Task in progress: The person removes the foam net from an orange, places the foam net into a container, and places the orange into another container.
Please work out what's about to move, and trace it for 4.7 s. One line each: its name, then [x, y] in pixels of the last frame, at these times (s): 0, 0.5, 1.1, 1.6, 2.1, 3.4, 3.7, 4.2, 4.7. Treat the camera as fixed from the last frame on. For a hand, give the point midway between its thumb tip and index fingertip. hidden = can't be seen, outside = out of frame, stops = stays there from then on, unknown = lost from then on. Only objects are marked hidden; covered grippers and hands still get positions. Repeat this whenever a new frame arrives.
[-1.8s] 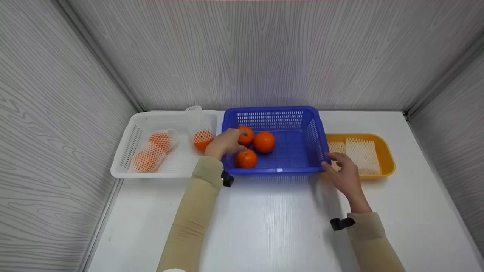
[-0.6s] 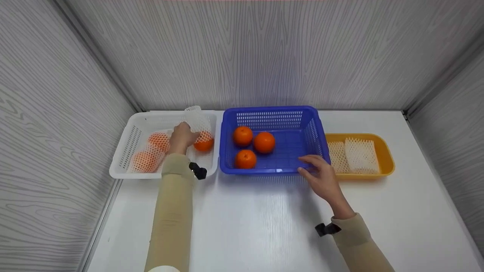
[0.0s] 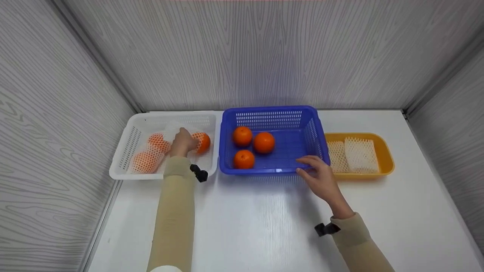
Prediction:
orange: [200, 143] [204, 142] [205, 142] [203, 149] [202, 154] [223, 139] [249, 161] [269, 186] [272, 194]
white foam net: [186, 136] [199, 141] [203, 142] [202, 149] [200, 154] [226, 149] [250, 167] [269, 186] [273, 197]
left hand: [189, 133] [192, 138] [205, 139] [203, 142] [205, 146] [221, 123] [245, 141] [262, 167] [265, 177]
right hand: [293, 162] [293, 163] [294, 163] [296, 163] [297, 164] [270, 169] [267, 169] [267, 183] [271, 192]

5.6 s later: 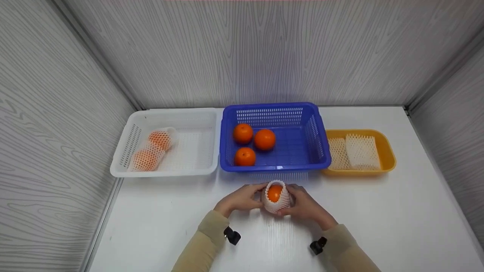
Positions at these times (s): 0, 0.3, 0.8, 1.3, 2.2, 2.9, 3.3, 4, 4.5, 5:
white foam net: [276, 198] [278, 197] [276, 195] [281, 199] [280, 196] [277, 197] [276, 197] [277, 192] [277, 193] [284, 181]
right hand: [274, 196] [276, 195] [274, 191] [282, 190] [280, 183] [275, 188] [275, 189] [277, 184] [281, 185] [286, 175]

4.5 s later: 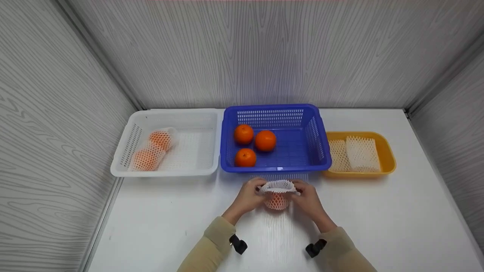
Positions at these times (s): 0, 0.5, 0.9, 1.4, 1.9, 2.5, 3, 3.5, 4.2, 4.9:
orange: [277, 199] [276, 199] [276, 199] [276, 198] [277, 198] [276, 199] [277, 199] [275, 197] [274, 183] [269, 147]
white foam net: [278, 194] [284, 182] [297, 170] [335, 148] [346, 148] [342, 153] stops
left hand: [269, 188] [273, 188] [274, 191] [274, 193] [274, 194] [274, 193] [275, 194] [275, 192] [273, 181] [270, 143]
right hand: [281, 186] [286, 177] [299, 166] [338, 142] [350, 142] [342, 149] [339, 150] [329, 150] [326, 154] [326, 154]

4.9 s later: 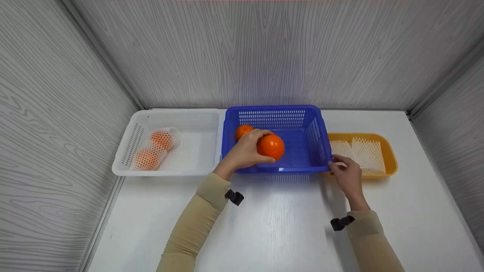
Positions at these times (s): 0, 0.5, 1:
orange: [271, 147] [277, 137] [276, 137]
left hand: [271, 144] [278, 133] [277, 131]

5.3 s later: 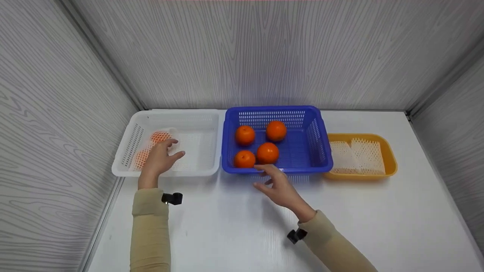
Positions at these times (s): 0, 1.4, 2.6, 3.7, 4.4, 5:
orange: [144, 159] [150, 159] hidden [203, 142] [244, 156] [267, 179]
white foam net: [144, 156] [154, 156] hidden [206, 141] [244, 158] [268, 181]
left hand: [178, 143] [149, 150] unknown
right hand: [251, 172] [218, 179] [216, 175] [237, 164] [252, 153] [271, 175]

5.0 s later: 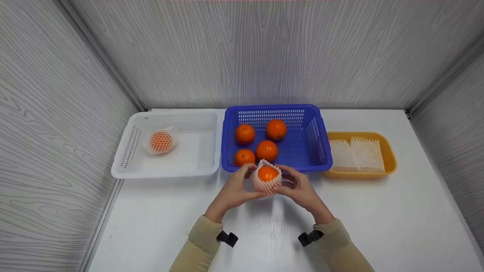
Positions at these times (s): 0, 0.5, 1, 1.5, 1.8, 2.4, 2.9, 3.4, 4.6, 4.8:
orange: [267, 178] [272, 189] [275, 197] [274, 202] stops
white foam net: [267, 180] [272, 192] [274, 200] stops
left hand: [260, 178] [267, 184] [270, 192] [270, 189] stops
right hand: [271, 174] [275, 184] [275, 191] [278, 190] [276, 187] [273, 187] [275, 191] [274, 188] stops

